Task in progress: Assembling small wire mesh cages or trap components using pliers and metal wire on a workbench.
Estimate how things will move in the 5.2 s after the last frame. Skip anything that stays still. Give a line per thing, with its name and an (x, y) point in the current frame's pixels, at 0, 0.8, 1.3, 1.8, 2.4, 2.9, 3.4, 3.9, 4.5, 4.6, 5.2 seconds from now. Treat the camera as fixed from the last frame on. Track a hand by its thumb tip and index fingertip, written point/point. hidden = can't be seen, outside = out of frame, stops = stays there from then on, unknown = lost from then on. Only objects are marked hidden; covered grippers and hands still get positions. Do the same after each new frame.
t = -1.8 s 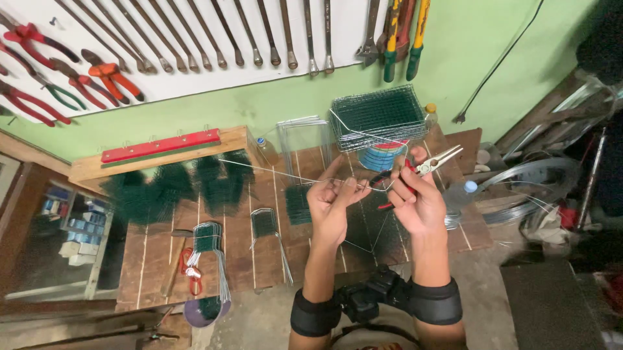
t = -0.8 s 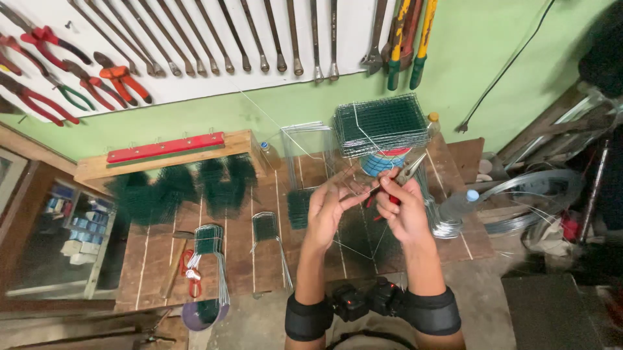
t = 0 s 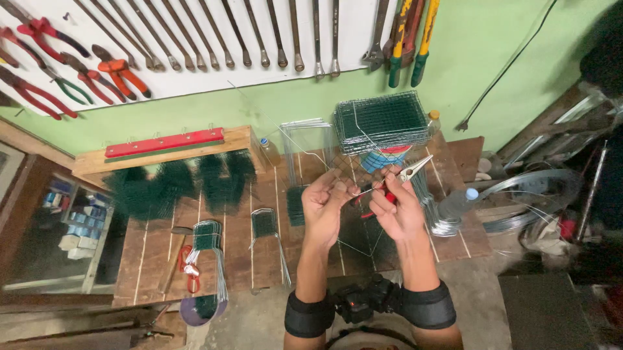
red-handled needle-nose pliers: (401, 179) (406, 181) (409, 183) (412, 186) (420, 187) (421, 184) (414, 179) (411, 179) (414, 178) (415, 178) (410, 177)
bent silver wire rod: (358, 194) (365, 194) (370, 193) (374, 200) (382, 201) (383, 201) (373, 198) (372, 200) (374, 198) (376, 198) (376, 194)
small green wire mesh piece: (340, 185) (341, 184) (343, 184) (354, 187) (359, 188) (363, 188) (346, 184) stops
left hand: (342, 183)/(345, 172) (343, 182)/(345, 168) (353, 187)/(343, 162) (355, 187)/(354, 168) (365, 189)/(366, 169) (367, 193)/(372, 179) (349, 180)/(347, 165) (361, 189)/(358, 171) (360, 188)/(353, 167) (362, 188)/(357, 171) (359, 189)/(356, 173)
right hand: (392, 177)/(391, 171) (392, 181)/(389, 176) (417, 171)/(391, 168) (402, 181)/(395, 177) (411, 179)/(405, 176) (414, 174)/(406, 170) (403, 173)/(393, 170) (404, 171)/(392, 173) (398, 174)/(394, 168) (399, 173)/(395, 168) (393, 176)/(390, 168)

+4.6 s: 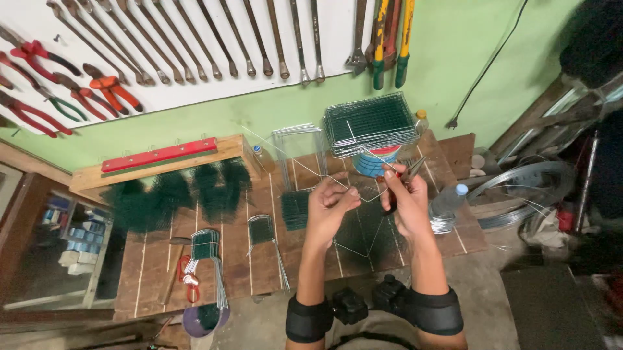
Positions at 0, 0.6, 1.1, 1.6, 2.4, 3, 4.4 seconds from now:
red-handled needle-nose pliers: (404, 178) (399, 177) (394, 182) (390, 184) (411, 177) (403, 176) (409, 181)
left hand: (353, 190)/(347, 174) (350, 191)/(346, 175) (348, 191)/(344, 174) (343, 186)/(334, 168) (352, 197)/(353, 182) (343, 189)/(343, 180) (358, 197)/(359, 185)
right hand: (388, 174)/(384, 168) (382, 177)/(379, 169) (374, 181)/(373, 173) (371, 187)/(376, 162) (398, 169)/(391, 172) (394, 173)/(384, 169) (404, 170)/(396, 182)

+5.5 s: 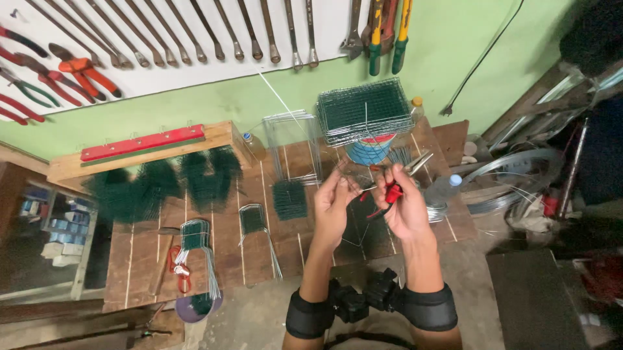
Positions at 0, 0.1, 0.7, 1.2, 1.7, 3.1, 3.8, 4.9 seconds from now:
red-handled needle-nose pliers: (400, 181) (400, 178) (393, 183) (399, 171) (396, 172) (390, 173) (386, 184) (407, 169)
bent silver wire rod: (365, 191) (364, 188) (352, 202) (355, 192) (356, 190) (350, 183) (347, 212) (367, 190)
small green wire mesh piece: (349, 179) (348, 176) (329, 189) (337, 180) (332, 182) (324, 179) (286, 179) (325, 181)
left hand: (345, 179)/(348, 160) (345, 177)/(346, 158) (332, 183)/(332, 164) (339, 181)/(340, 162) (337, 182)/(336, 163) (332, 183)/(325, 162) (293, 177)/(276, 164) (335, 181)/(327, 164)
right hand: (399, 165)/(392, 177) (398, 167)/(392, 178) (384, 174)/(375, 177) (389, 168)/(387, 168) (387, 167)/(386, 167) (375, 168)/(373, 170) (369, 179)/(361, 174) (400, 158)/(393, 151)

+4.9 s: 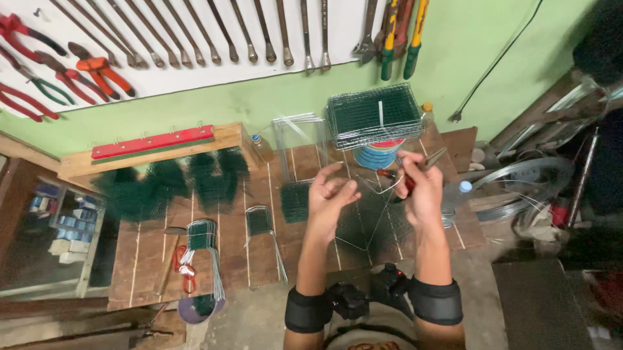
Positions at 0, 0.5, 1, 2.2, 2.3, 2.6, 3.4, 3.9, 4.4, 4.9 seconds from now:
red-handled needle-nose pliers: (418, 172) (407, 171) (404, 174) (426, 182) (425, 182) (420, 193) (390, 219) (392, 218) stops
bent silver wire rod: (377, 192) (366, 197) (370, 195) (357, 186) (356, 188) (358, 182) (344, 202) stops
small green wire mesh piece: (336, 182) (334, 183) (333, 185) (287, 187) (292, 188) (308, 194) (314, 203) stops
left hand: (346, 182)/(338, 165) (352, 182)/(350, 173) (351, 184)/(344, 168) (285, 186)/(279, 182) (294, 186)/(284, 184) (287, 188)/(292, 176) (278, 182)/(299, 186) stops
right hand: (411, 161)/(404, 154) (397, 165)/(382, 159) (384, 174)/(385, 165) (413, 171)/(407, 167) (410, 175)/(404, 171) (400, 184)/(395, 185) (367, 211)/(365, 207) (367, 205)/(364, 204) stops

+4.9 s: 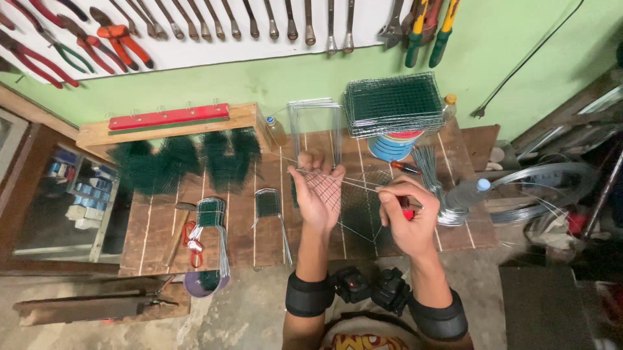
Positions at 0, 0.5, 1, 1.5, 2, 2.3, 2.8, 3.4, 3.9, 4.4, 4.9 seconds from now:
red-handled needle-nose pliers: (409, 210) (409, 208) (404, 206) (389, 207) (404, 186) (407, 178) (408, 178) (415, 176) (424, 168) (446, 152) (469, 156)
bent silver wire rod: (356, 185) (357, 183) (351, 184) (346, 191) (361, 179) (365, 198) (365, 195) (373, 198) (383, 194) (398, 186) (430, 182)
small green wire mesh piece: (325, 188) (326, 186) (320, 185) (327, 179) (348, 160) (324, 175) (332, 175) (336, 173) (349, 174) (369, 168) (399, 164)
left hand: (288, 167)/(309, 169) (290, 167)/(311, 169) (286, 169)/(304, 171) (307, 170)/(313, 161) (335, 161)/(337, 144) (341, 165)/(324, 152) (348, 166)/(327, 151) (343, 169)/(333, 149) (364, 173)/(356, 164) (386, 167)/(370, 151) (414, 161)/(394, 145)
right hand: (382, 193)/(379, 194) (386, 192)/(382, 191) (382, 193)/(378, 193) (368, 203)/(363, 197) (386, 179)/(383, 180) (397, 171)/(392, 175) (403, 169)/(399, 172) (405, 166)/(401, 168) (414, 161)/(413, 163) (426, 152)/(426, 140) (450, 162)/(451, 143)

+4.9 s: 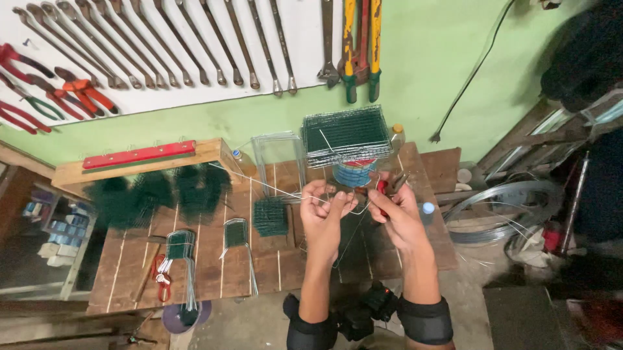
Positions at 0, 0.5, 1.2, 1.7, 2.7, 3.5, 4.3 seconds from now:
red-handled needle-nose pliers: (390, 188) (407, 185) (406, 185) (407, 188) (410, 190) (404, 189) (401, 193)
bent silver wire rod: (358, 213) (379, 210) (379, 210) (383, 215) (386, 214) (383, 209) (379, 203)
small green wire mesh piece: (329, 198) (340, 198) (343, 197) (348, 211) (348, 206) (347, 203) (343, 204)
left hand: (340, 195)/(324, 181) (351, 199)/(336, 183) (345, 198)/(349, 184) (356, 206)/(354, 204) (366, 207)/(359, 191) (363, 206)/(355, 186) (358, 202)/(349, 186)
right hand: (374, 194)/(376, 176) (389, 187)/(393, 174) (392, 181)/(393, 179) (393, 181)/(389, 181) (394, 182)/(390, 183) (387, 182)/(378, 175) (386, 186)/(384, 171)

